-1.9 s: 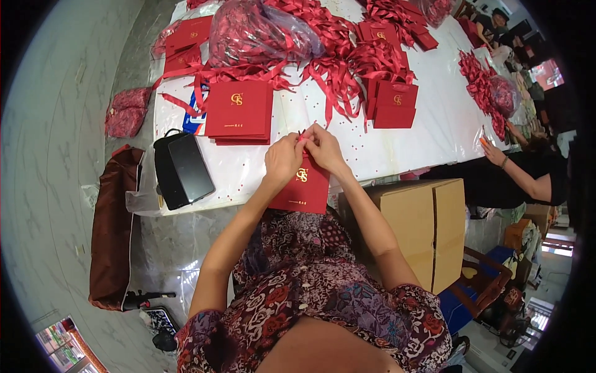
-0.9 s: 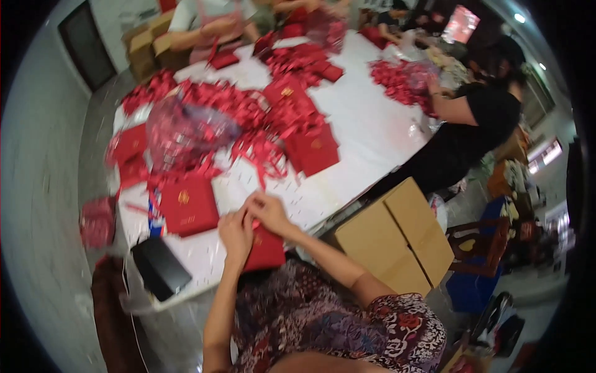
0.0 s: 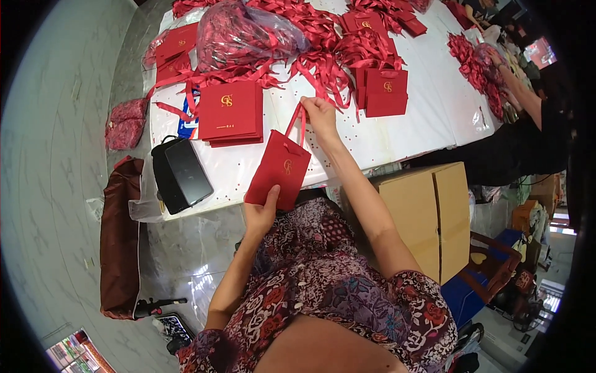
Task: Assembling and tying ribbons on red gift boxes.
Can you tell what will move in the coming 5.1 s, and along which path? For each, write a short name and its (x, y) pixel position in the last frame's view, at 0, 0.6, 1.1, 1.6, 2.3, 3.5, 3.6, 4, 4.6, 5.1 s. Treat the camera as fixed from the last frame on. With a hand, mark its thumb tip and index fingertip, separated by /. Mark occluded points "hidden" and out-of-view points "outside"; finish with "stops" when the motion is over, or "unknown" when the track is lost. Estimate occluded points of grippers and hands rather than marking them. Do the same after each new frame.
red paper gift bag: (278, 171) (287, 172) (294, 173) (296, 176) (292, 182) (287, 183) (287, 183) (292, 180) stops
red satin ribbon: (298, 121) (273, 130) stops
red satin ribbon: hidden (320, 99) (321, 124) (324, 129) (297, 152) (305, 163) (305, 163) (305, 158) (277, 161) (279, 160)
left hand: (275, 185)/(272, 176) (301, 196)/(300, 168) (293, 159)/(291, 139) (296, 153)/(296, 144) (290, 160)/(292, 150) (286, 157)/(280, 154) (285, 157)/(279, 154) (290, 153)/(283, 148) (272, 167)/(265, 150) (271, 160)/(269, 154)
right hand: (301, 98)/(297, 104) (318, 118)/(318, 114) (313, 147)/(315, 144) (308, 153)/(313, 150) (299, 152)/(304, 147) (308, 134)/(317, 136) (308, 137)/(317, 138) (310, 144)/(316, 144) (280, 162)/(280, 156) (279, 161)/(282, 158)

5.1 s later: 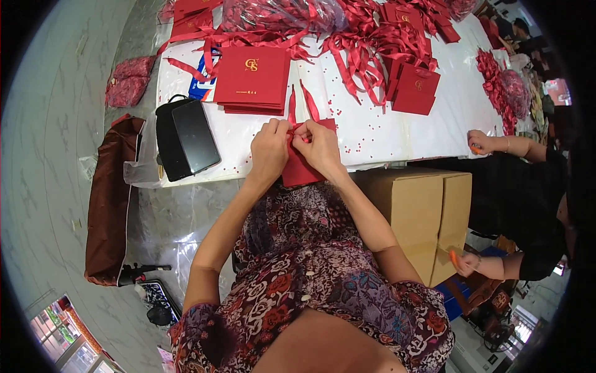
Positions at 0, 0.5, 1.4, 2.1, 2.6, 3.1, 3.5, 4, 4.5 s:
red paper gift bag: (303, 157) (315, 150) (307, 165) (309, 167) (309, 166) (308, 147) (315, 157) (316, 110) (411, 108)
red satin ribbon: (296, 136) (292, 130) (311, 154) (312, 158) (313, 157) (314, 139) (324, 106) hidden hidden
left hand: (289, 135)/(288, 129) (290, 133)/(290, 128) (302, 142)/(302, 137) (304, 127)/(299, 120) (301, 122)/(297, 121) (292, 131)/(284, 113) (306, 155)/(300, 131) (310, 105)/(288, 84) (373, 96)/(377, 81)
right hand: (296, 137)/(300, 135) (295, 133)/(299, 130) (299, 126)/(302, 131) (308, 119)/(315, 117) (308, 119)/(308, 117) (324, 102)/(322, 104) (328, 80)/(329, 81) (343, 102)/(354, 89) (421, 104)/(431, 104)

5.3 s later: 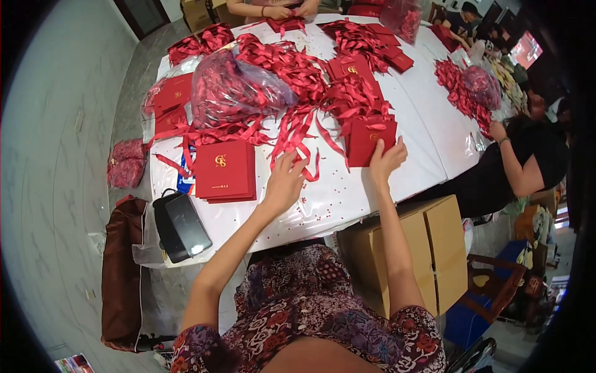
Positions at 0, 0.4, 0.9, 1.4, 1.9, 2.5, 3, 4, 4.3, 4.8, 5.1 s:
clear plastic bag of red ribbons: (237, 90) (237, 90) (230, 89) (223, 89) (222, 89) (220, 89) (217, 90) (214, 113) stops
bunch of red ribbons: hidden hidden hidden (269, 73) (275, 74) (281, 83) (283, 93) (290, 121) stops
red satin ribbon: hidden hidden hidden hidden hidden hidden hidden (272, 154) (286, 161) (345, 171) (365, 191)
left hand: (301, 178)/(305, 161) (273, 177)/(274, 159) (263, 111)/(257, 105) (246, 114)/(238, 98) (243, 119)/(236, 102) (243, 119)/(235, 104) (241, 117)/(232, 99) (260, 218)/(259, 211) (260, 216)/(259, 211) (259, 216)/(259, 211) (235, 199)/(237, 195)
right hand: (379, 140)/(400, 136) (312, 122)/(315, 112) (276, 111)/(279, 103) (273, 104)/(278, 82) (268, 110)/(270, 90) (297, 91)/(308, 79) (287, 130)/(287, 97) (273, 176)/(268, 172) (287, 178)/(288, 176) (351, 168)/(349, 163) (370, 188)/(368, 183)

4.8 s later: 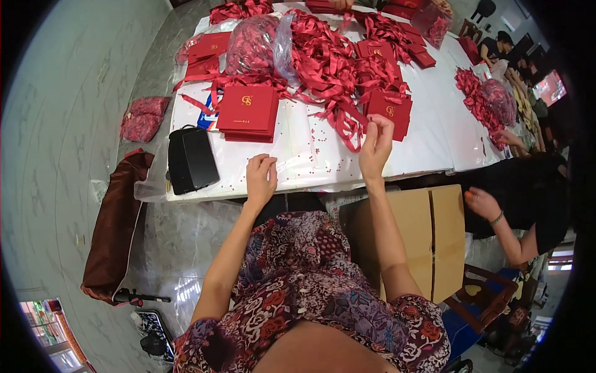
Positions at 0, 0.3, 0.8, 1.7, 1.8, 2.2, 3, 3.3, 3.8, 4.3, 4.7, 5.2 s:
red paper gift bag: (246, 108) (246, 108) (252, 114) (277, 150) (285, 160) (294, 174) (296, 176) (295, 180) (283, 177) (287, 181) (293, 179) (293, 161)
red satin ribbon: (365, 126) (383, 139) (345, 122) (320, 131) (316, 137) (303, 151) (305, 149) (301, 153) (303, 168) (303, 172) (303, 163) (309, 153)
left hand: (272, 165)/(274, 160) (255, 138)/(257, 134) (259, 108)/(252, 88) (283, 136)/(278, 128) (289, 142)/(285, 134) (293, 155)/(294, 148) (297, 156)/(300, 148) (295, 158)/(296, 150) (293, 162)/(296, 159) (299, 162)/(293, 157) (299, 154)/(295, 149) (310, 173)/(307, 162)
right hand: (371, 124)/(369, 119) (388, 137)/(386, 132) (331, 123)/(332, 123) (320, 132)/(323, 131) (314, 138)/(316, 134) (305, 155)/(307, 150) (303, 153)/(308, 153) (303, 152)/(307, 148) (301, 159)/(305, 163) (310, 134)/(312, 139) (302, 178)/(313, 176) (309, 134)/(314, 140)

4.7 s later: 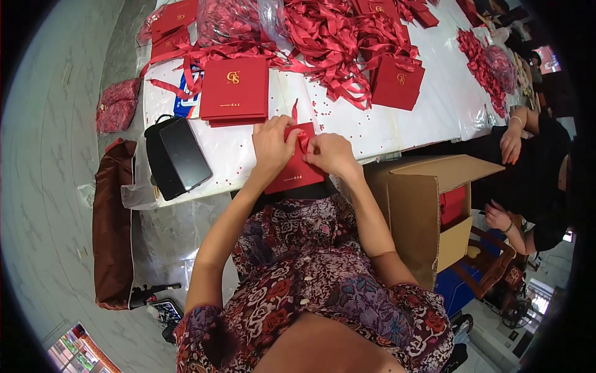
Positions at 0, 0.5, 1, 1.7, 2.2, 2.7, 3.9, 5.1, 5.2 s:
red paper gift bag: (293, 160) (291, 140) (291, 140) (289, 142) (303, 149) (307, 153) (299, 164) (294, 173) (294, 173)
red satin ribbon: (303, 140) (308, 128) (302, 114) (302, 111) (309, 129) (302, 134) (297, 155) stops
left hand: (297, 129)/(291, 125) (312, 151)/(307, 138) (283, 135)/(284, 131) (275, 148)/(262, 133) (290, 138)/(281, 116) (290, 140)/(287, 126) (288, 144)/(285, 138) (285, 144)/(277, 142) (283, 144)/(275, 142)
right hand: (303, 156)/(314, 152) (307, 106)/(313, 112) (291, 136)/(289, 126) (286, 139)/(292, 136) (298, 132)/(305, 131) (298, 136)/(306, 135) (293, 132)/(296, 134) (289, 114)/(291, 117) (292, 113)/(295, 115)

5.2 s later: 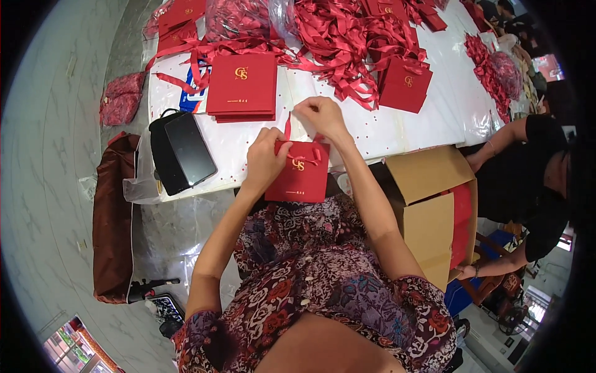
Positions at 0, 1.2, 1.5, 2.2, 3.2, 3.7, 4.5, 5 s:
red paper gift bag: (299, 172) (298, 170) (298, 166) (283, 153) (291, 156) (295, 160) (295, 163) (291, 168)
red satin ribbon: (304, 157) (301, 157) (291, 134) (303, 102) (290, 110) stops
red satin ribbon: hidden hidden hidden hidden (326, 92) (325, 104) (330, 110) (327, 110)
left hand: (289, 143)/(282, 140) (285, 133)/(285, 126) (277, 152)/(266, 133) (283, 169)/(281, 162) (300, 162)/(291, 136) (297, 147)/(290, 124) (291, 141)/(289, 129) (291, 146)/(291, 133)
right hand: (299, 112)/(302, 114) (295, 119)/(294, 120) (296, 112)/(298, 109) (306, 80)/(303, 82) (308, 114)/(310, 107) (309, 119)/(315, 116) (300, 134)/(304, 131) (299, 136)/(302, 133)

